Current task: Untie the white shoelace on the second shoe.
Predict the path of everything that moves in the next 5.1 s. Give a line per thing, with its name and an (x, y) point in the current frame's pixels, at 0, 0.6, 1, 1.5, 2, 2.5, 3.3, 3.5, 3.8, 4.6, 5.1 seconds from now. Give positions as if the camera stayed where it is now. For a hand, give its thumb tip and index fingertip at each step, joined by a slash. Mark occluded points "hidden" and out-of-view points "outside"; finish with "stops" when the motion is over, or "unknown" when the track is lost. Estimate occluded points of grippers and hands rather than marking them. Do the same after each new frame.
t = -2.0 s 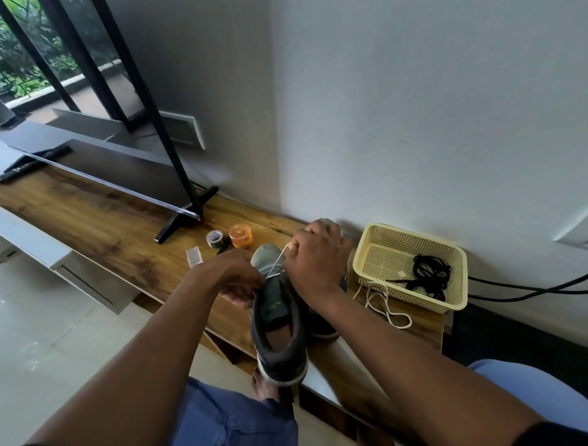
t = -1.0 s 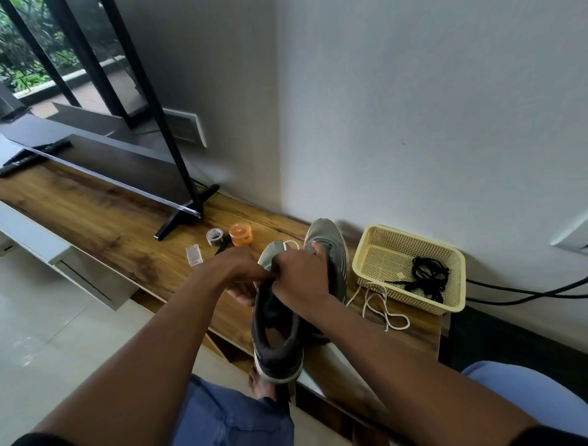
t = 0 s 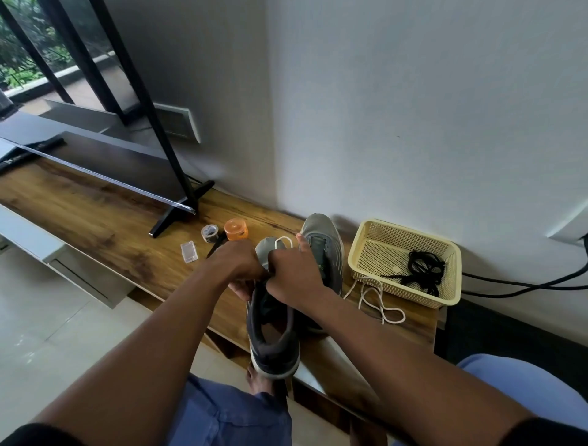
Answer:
white shoelace: (281, 242) (271, 263) (281, 262) (282, 263) (270, 265) (276, 264) (268, 267) (275, 267) (257, 265) (271, 270) (276, 270)
left hand: (263, 274)/(256, 280) (259, 275)/(254, 279) (262, 268)/(259, 261) (271, 267)/(273, 265) (255, 257)/(245, 256) (269, 272)/(275, 264) (259, 257)/(255, 261) (274, 270)/(269, 268) (253, 252)/(235, 248) (267, 267)/(266, 264) (274, 266)/(273, 264)
right hand: (268, 275)/(272, 276) (276, 267)/(268, 258) (299, 238)/(298, 235) (276, 272)/(293, 267) (284, 285)/(287, 285) (284, 284)/(286, 282) (287, 284)/(291, 284) (286, 286)/(290, 283) (287, 284)/(291, 283) (287, 283)/(289, 280) (286, 283)/(287, 279)

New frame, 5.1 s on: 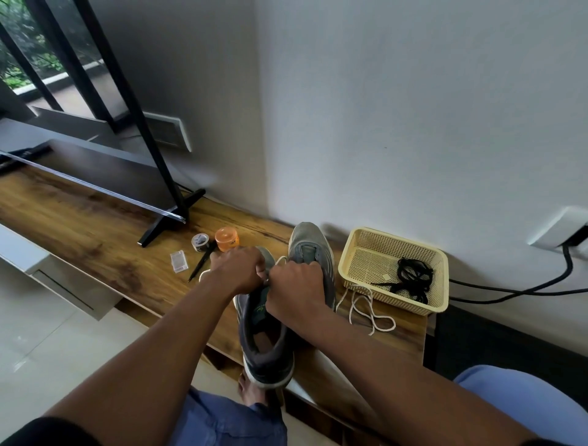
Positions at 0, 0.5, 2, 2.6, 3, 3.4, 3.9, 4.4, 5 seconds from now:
white shoelace: (267, 279) (240, 287) (233, 285) (235, 291) (230, 290) (229, 295) (227, 287) (245, 281) (230, 261)
left hand: (265, 275)/(264, 273) (252, 268)/(251, 265) (240, 265)/(225, 263) (253, 278)/(251, 275) (245, 280)/(242, 280) (237, 287)/(246, 292) (241, 262)/(218, 261) (256, 311)/(241, 320) (253, 297)/(241, 308)
right hand: (277, 292)/(278, 288) (278, 291)/(281, 291) (274, 288)/(279, 289) (274, 285)/(281, 291) (271, 285)/(277, 294) (275, 283)/(280, 291) (261, 282)/(265, 279) (248, 282)/(252, 279) (243, 247)/(245, 247)

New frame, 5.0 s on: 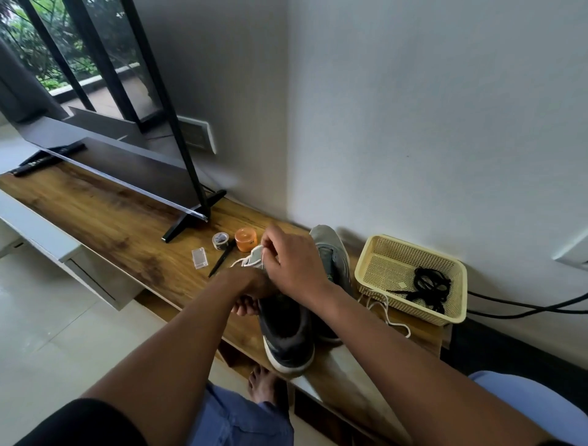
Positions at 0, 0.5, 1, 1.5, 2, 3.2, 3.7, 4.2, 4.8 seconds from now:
white shoelace: (252, 259) (271, 268) (265, 269) (264, 268) (271, 285) (273, 273) (265, 275) (272, 280) (269, 279)
left hand: (270, 296)/(258, 306) (266, 299)/(256, 312) (261, 296)/(253, 311) (260, 295)/(252, 310) (260, 296)/(254, 312) (250, 292)/(246, 307) (252, 297)/(245, 311) (257, 292)/(253, 302) (262, 288)/(254, 302)
right hand: (265, 247)/(266, 247) (295, 259)/(293, 246) (274, 271)/(280, 276) (273, 261)/(274, 265) (274, 273)/(283, 276) (296, 243)/(300, 250) (270, 270)/(272, 274) (283, 267)/(284, 269) (280, 252)/(281, 255)

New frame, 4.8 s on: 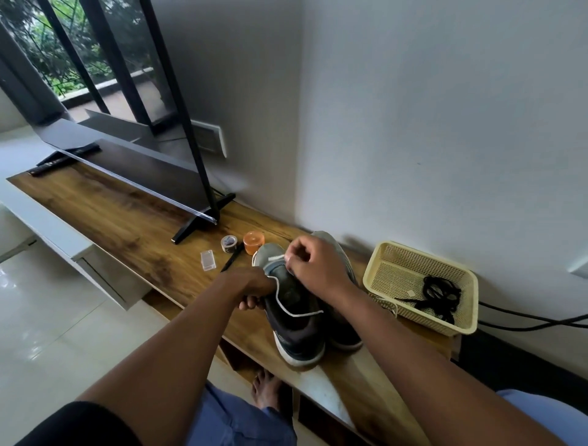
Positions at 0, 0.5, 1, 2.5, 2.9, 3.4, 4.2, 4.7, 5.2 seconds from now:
white shoelace: (277, 283) (313, 270) (338, 268) (344, 237) (327, 230) (352, 241) (383, 214) (342, 248) (350, 238)
left hand: (270, 292)/(261, 306) (303, 229)/(308, 244) (338, 216)/(362, 241) (327, 232)/(325, 245) (329, 211)/(323, 236) (332, 227)/(325, 240) (351, 226)/(342, 248) (338, 238)/(326, 250) (346, 214)/(354, 208)
right hand: (289, 257)/(290, 260) (306, 230)/(309, 234) (349, 215)/(344, 219) (367, 183)/(348, 201) (342, 214)/(323, 222) (379, 175)/(380, 195) (401, 168)/(370, 164) (350, 258)/(344, 277) (348, 220)/(337, 216)

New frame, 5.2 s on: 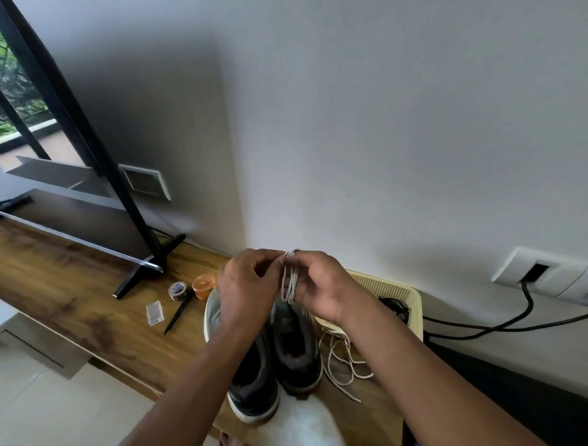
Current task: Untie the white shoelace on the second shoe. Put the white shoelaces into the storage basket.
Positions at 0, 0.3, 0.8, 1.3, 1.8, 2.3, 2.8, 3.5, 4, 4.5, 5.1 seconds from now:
white shoelace: (289, 278) (298, 278) (289, 279) (312, 276) (334, 281) (348, 296) (344, 302) stops
white shoelace: (342, 362) (342, 362) (342, 362) (342, 362) (342, 362) (342, 362) (342, 362) (339, 366) (334, 367) (319, 352) (325, 362)
left hand: (281, 257)/(287, 251) (284, 263)/(294, 255) (284, 251)/(308, 262) (300, 262)/(306, 268) (325, 266)/(321, 272) (346, 281)/(339, 275) (337, 279)/(337, 273) (316, 308)/(324, 308) (303, 308)/(314, 309) (295, 271)/(303, 289) (299, 312)/(294, 309)
right hand: (284, 262)/(270, 260) (289, 249)/(272, 258) (288, 241)/(293, 255) (307, 241)/(295, 258) (336, 256)/(332, 276) (358, 292)/(362, 296) (364, 294)/(363, 294) (354, 338)/(354, 332) (346, 340)/(342, 337) (320, 264)/(319, 272) (297, 302)/(286, 307)

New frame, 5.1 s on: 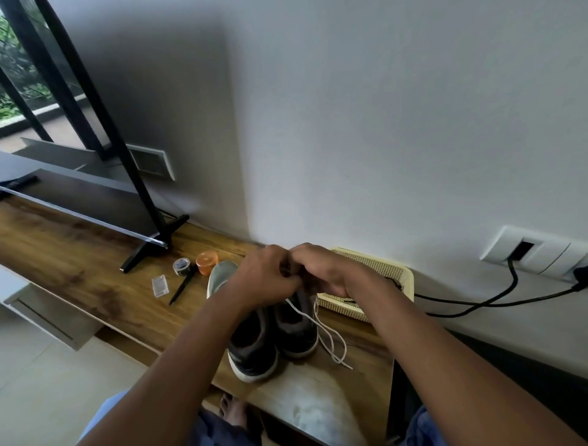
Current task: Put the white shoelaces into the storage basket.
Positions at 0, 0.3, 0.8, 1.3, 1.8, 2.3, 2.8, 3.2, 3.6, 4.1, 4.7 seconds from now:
white shoelace: (321, 326) (302, 311) (303, 273) (290, 287) (288, 259) (302, 221) (282, 240) (299, 242) (320, 247) (346, 272) (347, 279)
left hand: (297, 279)/(292, 277) (270, 244)/(276, 250) (306, 246)/(300, 266) (264, 217)/(262, 243) (293, 228)/(284, 250) (282, 234)/(280, 259) (269, 217)/(260, 243) (286, 224)/(292, 238) (314, 233)/(323, 238) (326, 268)/(327, 274) (335, 281)/(331, 276)
right hand: (296, 270)/(285, 273) (275, 237)/(282, 264) (305, 221)/(288, 207) (269, 223)/(254, 250) (294, 217)/(285, 234) (310, 183)/(293, 195) (279, 217)/(275, 260) (295, 197)/(300, 216) (323, 201)/(336, 221) (332, 246)/(336, 259) (356, 293)/(361, 295)

